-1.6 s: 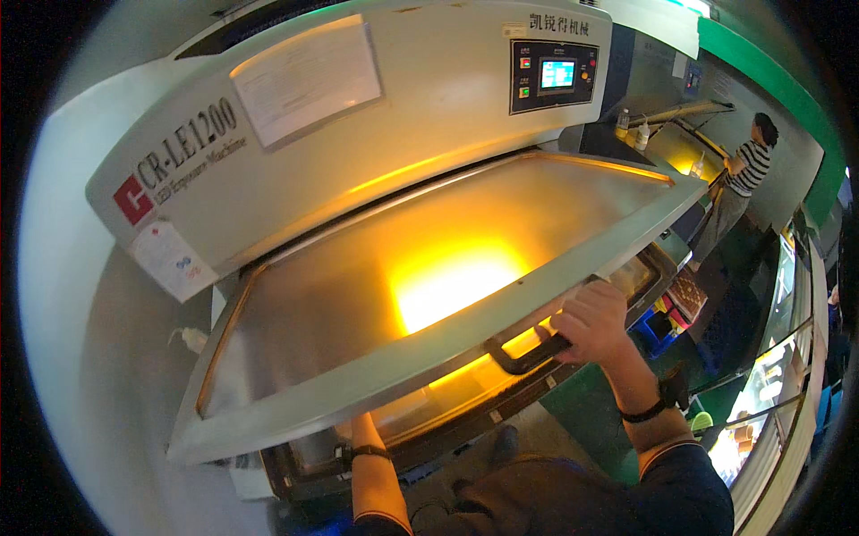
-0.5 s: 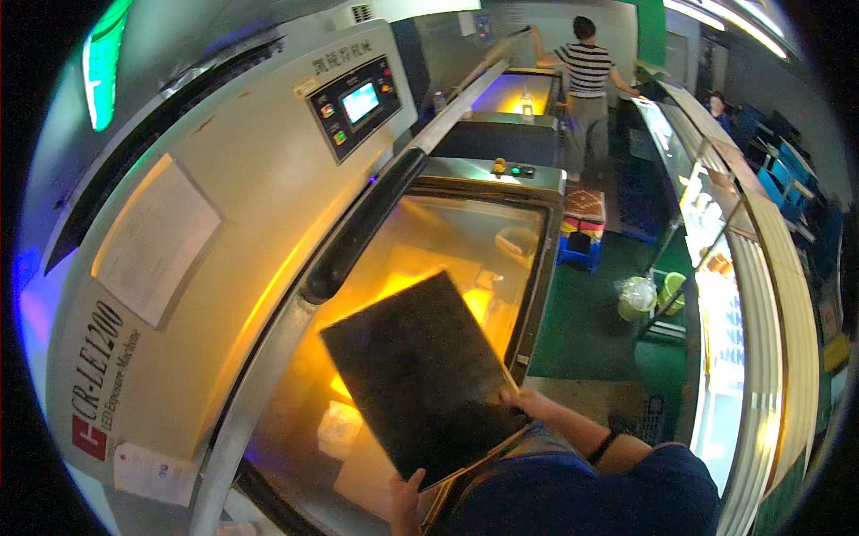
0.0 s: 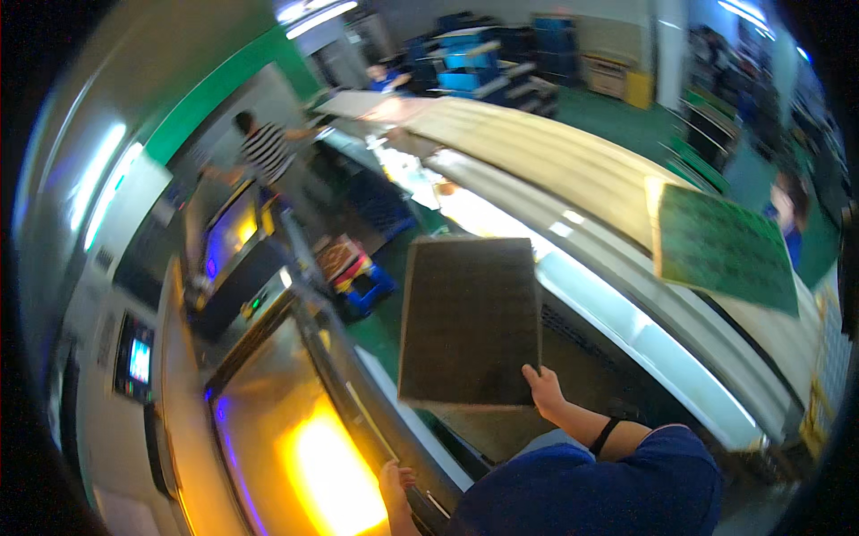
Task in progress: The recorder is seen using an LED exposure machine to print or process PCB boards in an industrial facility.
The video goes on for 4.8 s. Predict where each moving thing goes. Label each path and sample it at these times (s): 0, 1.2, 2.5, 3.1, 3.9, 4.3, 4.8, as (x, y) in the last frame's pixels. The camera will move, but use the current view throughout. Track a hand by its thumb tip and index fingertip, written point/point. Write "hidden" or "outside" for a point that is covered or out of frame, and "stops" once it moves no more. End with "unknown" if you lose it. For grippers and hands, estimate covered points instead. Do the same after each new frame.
exposure frame lid with black handle: (181, 415) (181, 415) (181, 415) (256, 524) (329, 492) (335, 494) (328, 486)
green circuit board: (725, 248) (686, 296) outside outside outside stops
left hand: (394, 466)/(397, 462) (577, 325)/(577, 319) outside outside (405, 512)/(394, 509) outside outside
right hand: (523, 374)/(520, 377) (628, 396)/(619, 382) (209, 448)/(180, 433) (225, 450)/(206, 438) (424, 428)/(413, 423) (428, 422)/(421, 418) (412, 445)/(407, 441)

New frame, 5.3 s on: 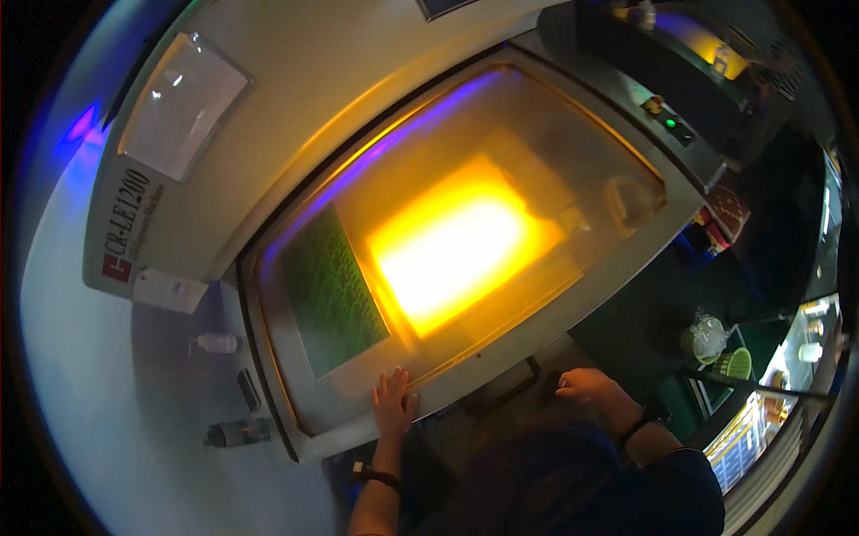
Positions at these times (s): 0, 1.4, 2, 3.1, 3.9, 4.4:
yellow wooden squeegee: hidden (604, 376) (522, 351) (328, 282) (308, 247) (385, 392)
left hand: (417, 396)/(404, 374) (357, 408)/(350, 393) (372, 399)/(355, 372) (291, 315)/(300, 299) (280, 277)/(283, 256) (340, 415)/(345, 387)
right hand: (557, 393)/(561, 382) (609, 421)/(607, 416) (596, 382)/(583, 361) (367, 264)/(348, 259) (347, 221)/(324, 217) (432, 371)/(405, 356)

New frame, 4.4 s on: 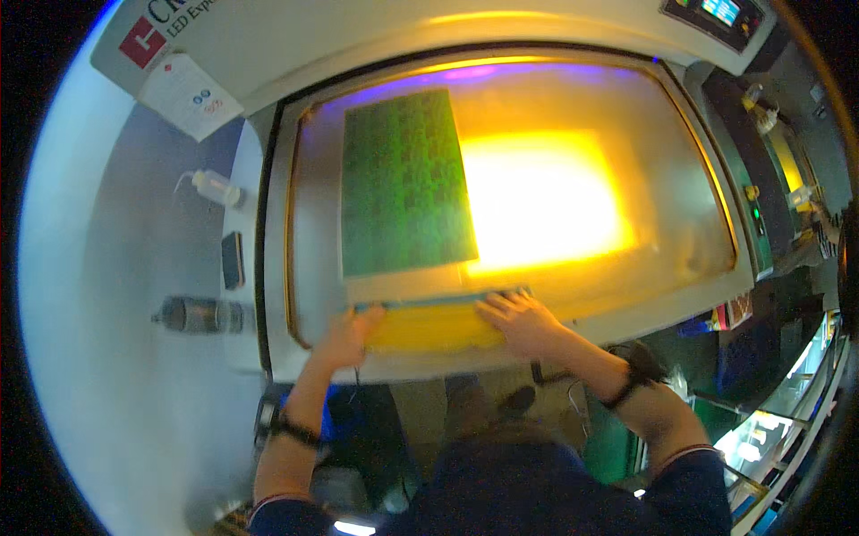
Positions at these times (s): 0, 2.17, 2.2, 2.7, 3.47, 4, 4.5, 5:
yellow wooden squeegee: (436, 326) (475, 319) (481, 316) (551, 281) (547, 311) (398, 127) (484, 217) (494, 269)
left hand: (359, 335)/(381, 302) (401, 353)/(423, 319) (407, 353)/(425, 319) (501, 338)/(506, 296) (472, 353)/(485, 312) (356, 176)/(362, 154) (402, 241)/(422, 216) (434, 314)/(443, 274)
right hand: (504, 321)/(480, 293) (536, 329)/(519, 306) (539, 326)/(522, 304) (739, 237)/(759, 229) (718, 265)/(729, 249) (589, 448)/(612, 440) (612, 346)/(644, 319) (557, 271)/(545, 251)

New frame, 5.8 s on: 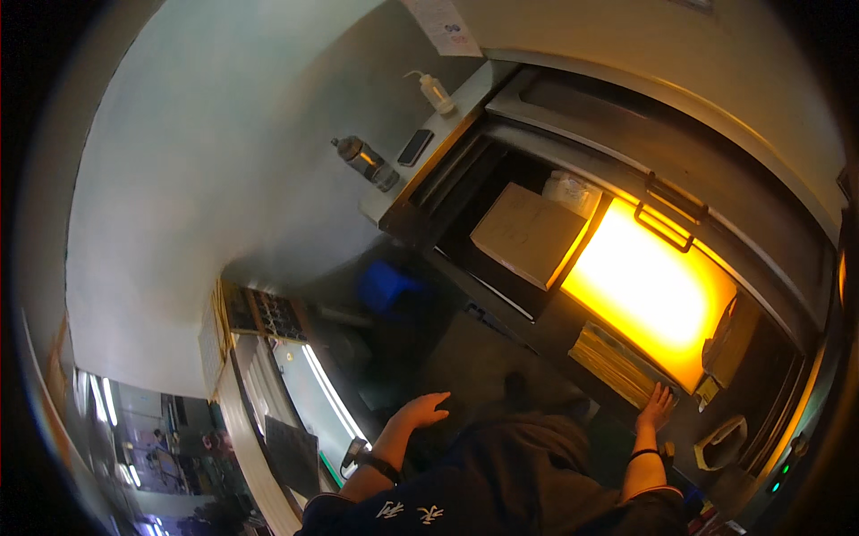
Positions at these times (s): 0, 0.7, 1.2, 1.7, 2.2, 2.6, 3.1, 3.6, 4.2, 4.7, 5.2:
exposure frame lid with black handle: (658, 194) (644, 221) (617, 226) (587, 169) (602, 151) (696, 173) (706, 171) (670, 148) stops
green circuit board: hidden (581, 187) (581, 187) (581, 187) (576, 209) (572, 227) (566, 251) (554, 241) (543, 427) (364, 484) (327, 475)
left hand: (450, 412)/(452, 390) (409, 363)/(413, 347) (404, 330)/(409, 314) (456, 284)/(460, 267) (549, 252)/(541, 234) (541, 242)/(532, 217) (519, 244)/(510, 237) (501, 240)/(501, 229) (533, 279)/(536, 288) (497, 353)/(499, 355) (458, 372)/(471, 370)
right hand: (649, 409)/(659, 386) (597, 363)/(616, 353) (632, 405)/(647, 409) (709, 370)/(724, 364) (680, 270)/(714, 258) (706, 250)/(724, 246) (700, 264)/(699, 246) (602, 318)/(631, 324) (486, 437)/(481, 430) (367, 436)/(375, 434) (371, 440)/(380, 433)

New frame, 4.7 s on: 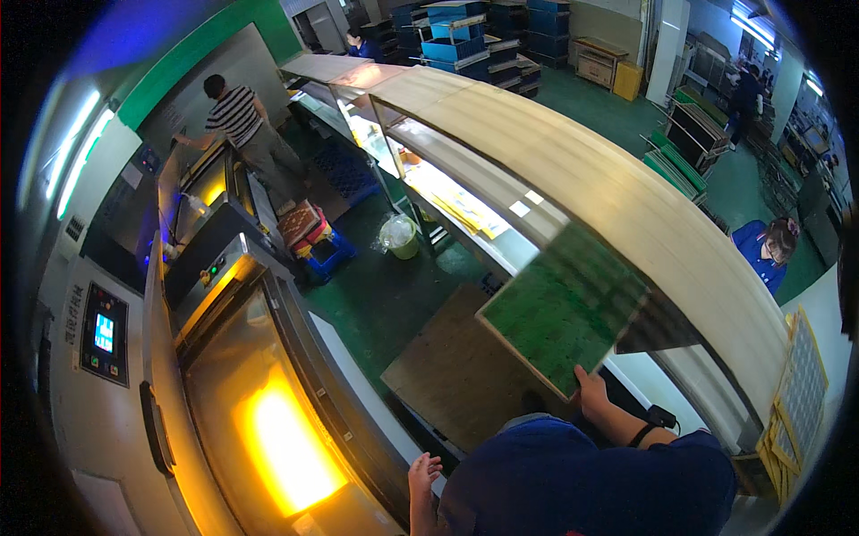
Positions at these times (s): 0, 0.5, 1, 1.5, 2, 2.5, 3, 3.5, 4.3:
green circuit board: (564, 308) (626, 297) stops
left hand: (426, 457)/(430, 453) (471, 445)/(466, 442) (447, 528)/(442, 523) outside outside outside (396, 520)/(376, 516) (387, 515)/(369, 511) (386, 521)/(368, 518)
right hand: (580, 366)/(574, 369) (574, 363)/(566, 372) (383, 400)/(341, 341) unknown

